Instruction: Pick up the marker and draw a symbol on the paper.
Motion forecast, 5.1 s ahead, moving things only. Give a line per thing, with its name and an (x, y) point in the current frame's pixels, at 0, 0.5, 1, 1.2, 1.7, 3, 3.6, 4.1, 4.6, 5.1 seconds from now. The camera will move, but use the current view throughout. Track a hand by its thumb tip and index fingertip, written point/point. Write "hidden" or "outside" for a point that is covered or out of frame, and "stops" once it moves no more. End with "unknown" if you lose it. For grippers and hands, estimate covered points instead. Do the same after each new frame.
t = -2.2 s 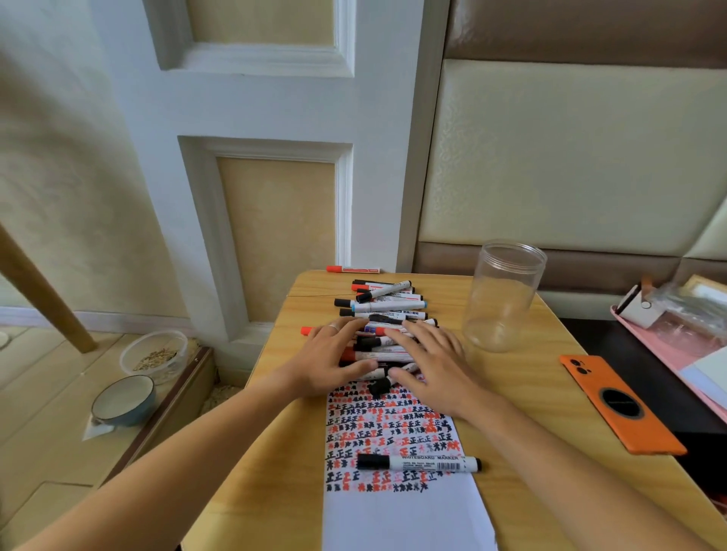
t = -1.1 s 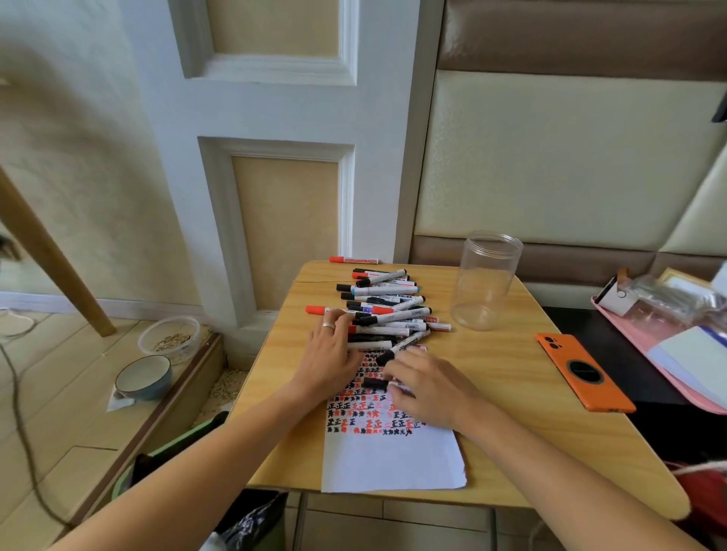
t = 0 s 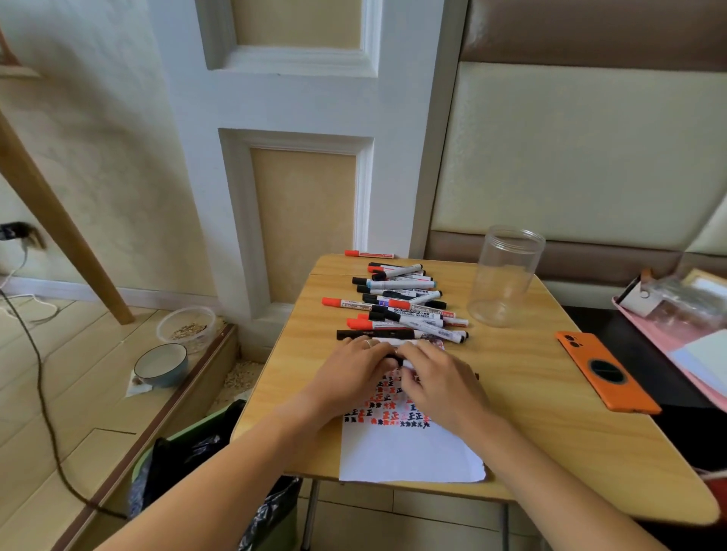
white marker with black ends: (415, 367) (409, 367) (413, 372) (415, 371) (442, 358) (496, 386) (485, 391) stops
black marker cap: (393, 359) (393, 363) (392, 364) (389, 362) (391, 374) hidden hidden hidden hidden hidden
left hand: (394, 354)/(391, 359) (391, 355)/(385, 368) (391, 358)/(384, 370) (388, 356)/(383, 369) (401, 376)/(400, 365) (420, 392)/(407, 359) (431, 394)/(406, 359) stops
right hand: (403, 368)/(399, 358) (394, 366)/(392, 358) (394, 370)/(390, 363) (393, 368)/(388, 359) (437, 360)/(432, 353) (446, 381)/(455, 392) (445, 393)/(459, 399) stops

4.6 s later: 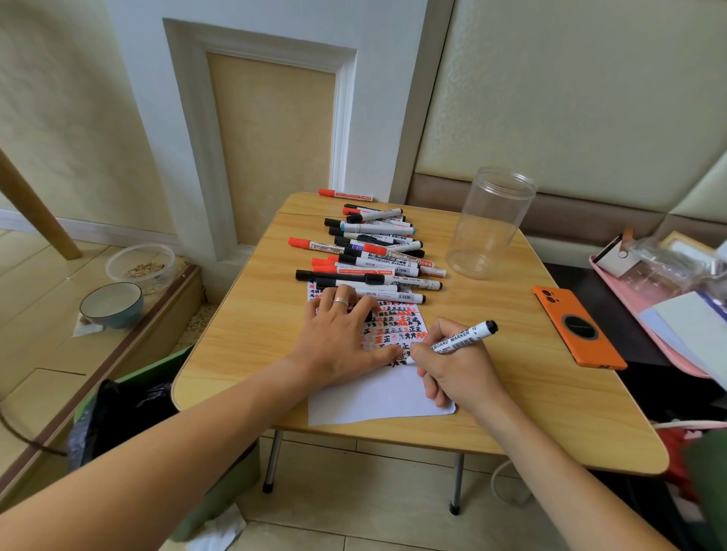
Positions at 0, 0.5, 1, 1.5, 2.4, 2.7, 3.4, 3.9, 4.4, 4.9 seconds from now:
white marker with black ends: (454, 342) (458, 340) (454, 342) (458, 339) (447, 315) (437, 316) (416, 333) (403, 334) (401, 333) (454, 315)
black marker cap: hidden hidden hidden (364, 320) (377, 325) (377, 325) (367, 327) (354, 323) (353, 322) (424, 295)
left hand: (401, 346)/(375, 308) (400, 346)/(376, 307) (397, 336)/(376, 309) (371, 322)/(368, 310) (390, 329)/(386, 321) (396, 332)/(391, 323) (393, 332)/(389, 320) (388, 333)/(374, 327) (385, 333)/(371, 327) (366, 316)/(372, 301)
right hand: (414, 346)/(426, 351) (416, 346)/(429, 352) (412, 346)/(425, 352) (415, 347)/(429, 352) (405, 311)/(412, 320) (393, 320)/(401, 324) (420, 318)/(414, 321) (390, 340)/(400, 332) (389, 336)/(395, 332) (457, 322)/(461, 319)

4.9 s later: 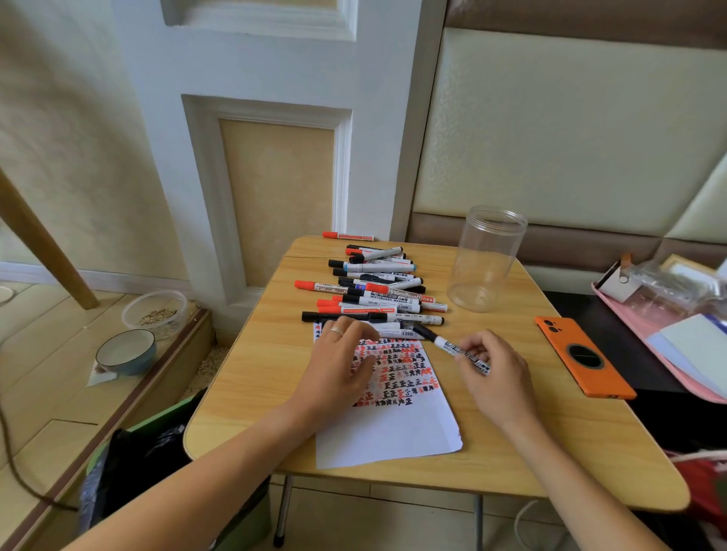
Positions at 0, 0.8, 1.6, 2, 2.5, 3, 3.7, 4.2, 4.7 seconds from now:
white marker with black ends: (454, 351) (495, 364) stops
white marker with black ends: (390, 333) (389, 333) (380, 342) (389, 362) (396, 371) (392, 367) (432, 367) (458, 347) (465, 365)
black marker cap: (425, 332) hidden (468, 331) stops
black marker cap: hidden hidden (347, 341) (361, 353) hidden hidden (357, 358) (366, 354) (365, 355)
left hand: (371, 355)/(376, 340) (372, 361)/(379, 356) (349, 346)/(350, 326) (359, 357)/(364, 348) (377, 353)/(366, 378) (378, 346)/(371, 361) (371, 356)/(367, 347) (381, 358)/(369, 345) (400, 370)/(372, 347)
right hand: (461, 356)/(464, 354) (432, 338)/(426, 331) (396, 349)/(397, 344) (387, 358)/(384, 349) (375, 373)/(382, 368) (374, 368)/(391, 366) (423, 348)/(411, 344) (423, 349)/(426, 355) (422, 375)/(436, 380)

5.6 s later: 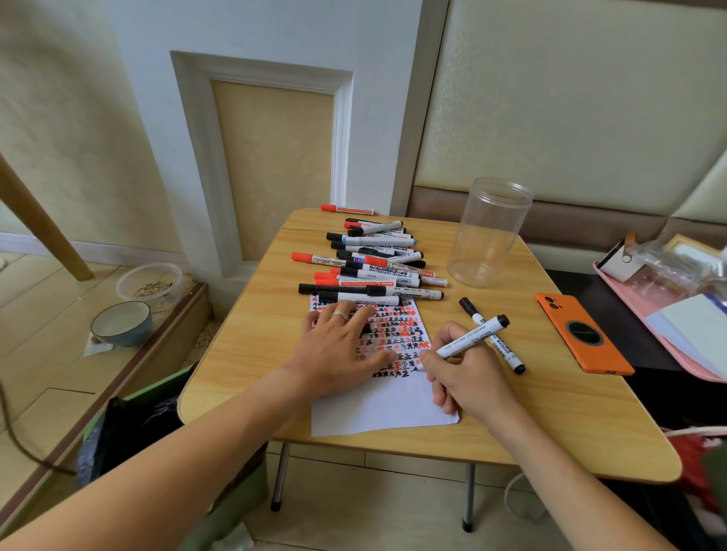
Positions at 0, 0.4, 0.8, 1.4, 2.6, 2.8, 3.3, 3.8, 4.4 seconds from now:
white marker with black ends: (465, 342) (462, 344) (463, 343) (462, 344) (443, 332) (434, 331) (429, 330) (410, 338) (403, 351)
black marker cap: (366, 328) (366, 328) (366, 328) (366, 328) (359, 339) (369, 344) (374, 343) (356, 343) (351, 338)
left hand: (395, 348)/(375, 307) (380, 368)/(386, 323) (379, 366)/(385, 324) (380, 366)/(386, 323) (358, 343)/(370, 334) (368, 348)/(381, 337) (375, 341)/(385, 335) (377, 345)/(371, 344) (388, 345)/(387, 344)
right hand: (423, 352)/(438, 359) (421, 353)/(436, 362) (422, 353)/(436, 360) (419, 353)/(432, 363) (401, 333)/(408, 331) (393, 339)/(401, 339) (392, 341)/(393, 333) (423, 326)/(419, 321) (393, 358)/(397, 347)

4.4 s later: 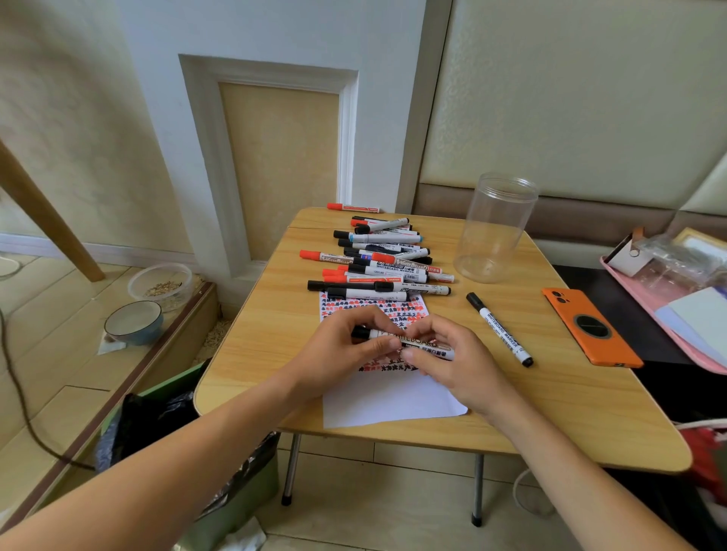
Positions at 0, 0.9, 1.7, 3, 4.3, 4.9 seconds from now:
white marker with black ends: (412, 344) (416, 340) (462, 319) hidden (484, 324) (484, 324)
white marker with black ends: (412, 287) (412, 287) (412, 287) (405, 277) (412, 350) (445, 335)
black marker cap: (361, 332) (365, 327) (442, 299) hidden (462, 302) (462, 302)
black marker cap: (384, 286) (384, 286) (384, 286) (384, 273) hidden (371, 330)
left hand: (398, 339)/(396, 338) (398, 329)/(393, 335) (356, 326)/(358, 300) (357, 332)/(362, 303) (400, 337)/(389, 355) (381, 335)/(383, 322)
right hand: (402, 352)/(406, 341) (403, 338)/(408, 350) (465, 327)/(476, 325) (417, 289)/(415, 278) (398, 351)/(408, 348) (439, 330)/(429, 314)

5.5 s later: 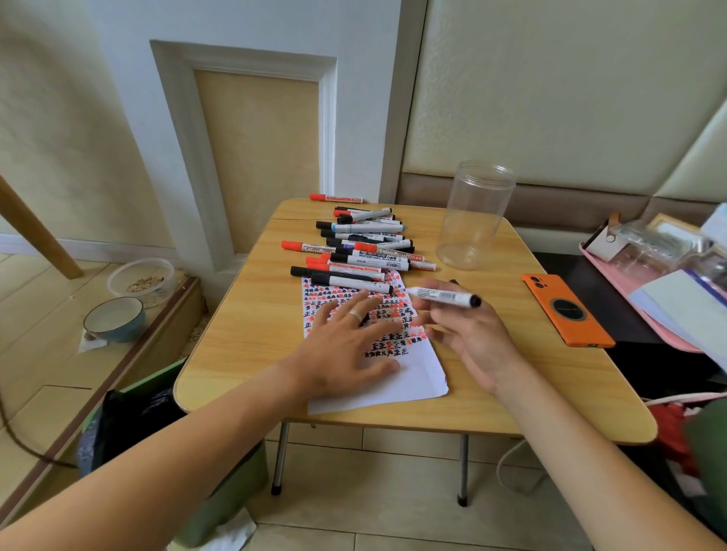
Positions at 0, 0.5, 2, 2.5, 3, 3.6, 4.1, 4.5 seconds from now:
white marker with black ends: (443, 296) (463, 322) (458, 328) (457, 328) (458, 327) (454, 327) (459, 323) (469, 313)
left hand: (398, 359)/(402, 319) (391, 357)/(399, 320) (393, 357)/(400, 322) (393, 366)/(399, 331) (393, 365)/(397, 332) (393, 366)/(398, 332) (359, 315)/(364, 289) (370, 326)/(379, 316)
right hand: (431, 313)/(419, 290) (420, 323)/(430, 330) (420, 331)/(430, 340) (416, 332)/(428, 343) (419, 331)/(429, 339) (416, 335)/(426, 343) (420, 331)/(430, 340) (419, 310)/(427, 322)

